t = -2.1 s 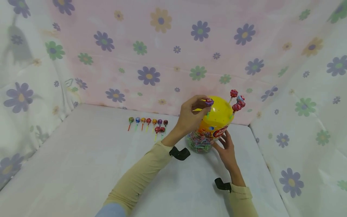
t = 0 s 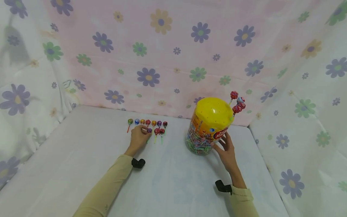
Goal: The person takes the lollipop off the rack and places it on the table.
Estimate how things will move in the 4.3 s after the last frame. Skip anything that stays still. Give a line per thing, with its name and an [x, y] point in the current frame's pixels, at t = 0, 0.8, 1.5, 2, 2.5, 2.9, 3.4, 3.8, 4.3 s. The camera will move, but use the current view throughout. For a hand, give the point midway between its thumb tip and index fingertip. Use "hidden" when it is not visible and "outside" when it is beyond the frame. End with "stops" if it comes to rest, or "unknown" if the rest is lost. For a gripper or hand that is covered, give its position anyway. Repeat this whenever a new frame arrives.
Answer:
left hand: [146, 131] [145, 134] [168, 128] [199, 110] [221, 96] [228, 95] [232, 97] [234, 91] [231, 89]

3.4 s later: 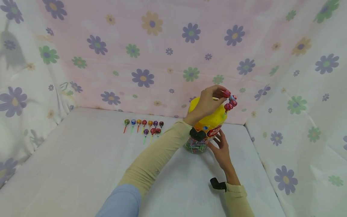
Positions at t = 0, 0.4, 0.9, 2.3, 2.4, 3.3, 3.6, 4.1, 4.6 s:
red lollipop with yellow stick: [226, 93] [229, 89] [225, 87] [146, 117] [142, 121] [139, 129] stops
left hand: [224, 95] [225, 90] [221, 87] [143, 119] [139, 122] [136, 130] [135, 130] [140, 125] [167, 117]

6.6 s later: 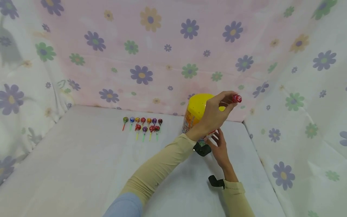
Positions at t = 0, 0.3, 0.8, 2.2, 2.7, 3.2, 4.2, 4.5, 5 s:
red lollipop with green stick: [236, 99] [233, 103] [211, 112] [131, 126] stops
left hand: [233, 100] [230, 104] [208, 113] [128, 127] [129, 127] [129, 127] [164, 122] [195, 114] [230, 106]

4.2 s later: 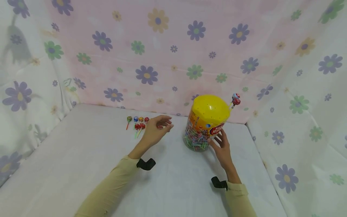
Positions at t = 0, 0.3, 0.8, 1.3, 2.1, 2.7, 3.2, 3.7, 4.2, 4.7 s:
dark red lollipop: [236, 101] [236, 101] [236, 101] [236, 102] [213, 97] [143, 114] [130, 126] stops
left hand: [169, 122] [200, 115] [235, 107] [236, 102] [209, 99] [141, 113] [127, 126] [132, 119] [181, 100] [230, 98]

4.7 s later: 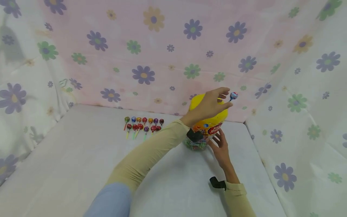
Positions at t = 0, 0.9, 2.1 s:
blue and pink lollipop: [234, 96] [241, 84] [122, 124]
left hand: [227, 97] [238, 87] [118, 123]

